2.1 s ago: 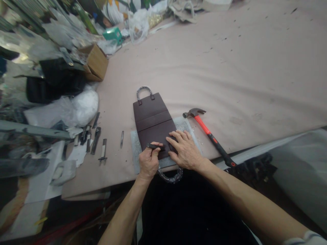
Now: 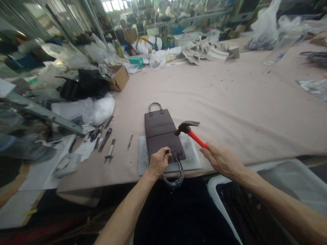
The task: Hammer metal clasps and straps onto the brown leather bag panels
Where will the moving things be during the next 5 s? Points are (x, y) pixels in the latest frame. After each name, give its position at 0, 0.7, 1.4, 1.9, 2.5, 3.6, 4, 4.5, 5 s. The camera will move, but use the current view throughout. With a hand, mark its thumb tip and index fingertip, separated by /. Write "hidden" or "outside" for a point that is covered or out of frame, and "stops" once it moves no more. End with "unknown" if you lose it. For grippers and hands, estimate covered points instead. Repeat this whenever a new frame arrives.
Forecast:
red and black claw hammer: (203, 145) (207, 147) (207, 147) (207, 147) (207, 147) (207, 151) (194, 157) (204, 147) (207, 144)
flat black slot punch: (168, 151) (149, 140) (114, 143) (117, 148) (121, 152) stops
thin metal hole punch: (130, 142) (130, 142) (130, 142) (142, 145) (162, 150) (167, 152) (167, 154) stops
left hand: (169, 154)/(170, 152) (150, 140)/(151, 142) (129, 143)/(127, 142) unknown
right hand: (202, 150)/(206, 155) (174, 157)/(170, 148) (175, 155)/(171, 147) (174, 156)/(170, 147) (174, 156)/(170, 147) (200, 150)/(202, 148) (193, 156)/(197, 161) (195, 151)/(199, 157) (205, 142)/(206, 148)

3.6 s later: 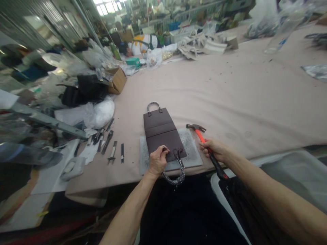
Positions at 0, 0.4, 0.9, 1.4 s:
red and black claw hammer: (206, 146) (193, 154) (201, 143) (207, 139)
right hand: (199, 146)/(201, 144) (191, 152)/(196, 158) (192, 148)/(197, 153) (205, 138)/(207, 144)

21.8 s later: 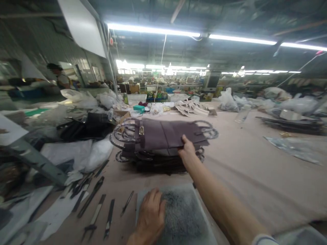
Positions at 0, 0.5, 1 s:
brown leather bag panel with handles: (165, 134) (165, 149) (162, 154)
stack of brown leather bag panels: (159, 161) (161, 164) (160, 168)
left hand: (162, 201)/(164, 195) (167, 139)/(163, 136) (172, 135)/(165, 139)
right hand: (183, 134)/(183, 136) (175, 154)/(175, 160) (173, 159)/(170, 162)

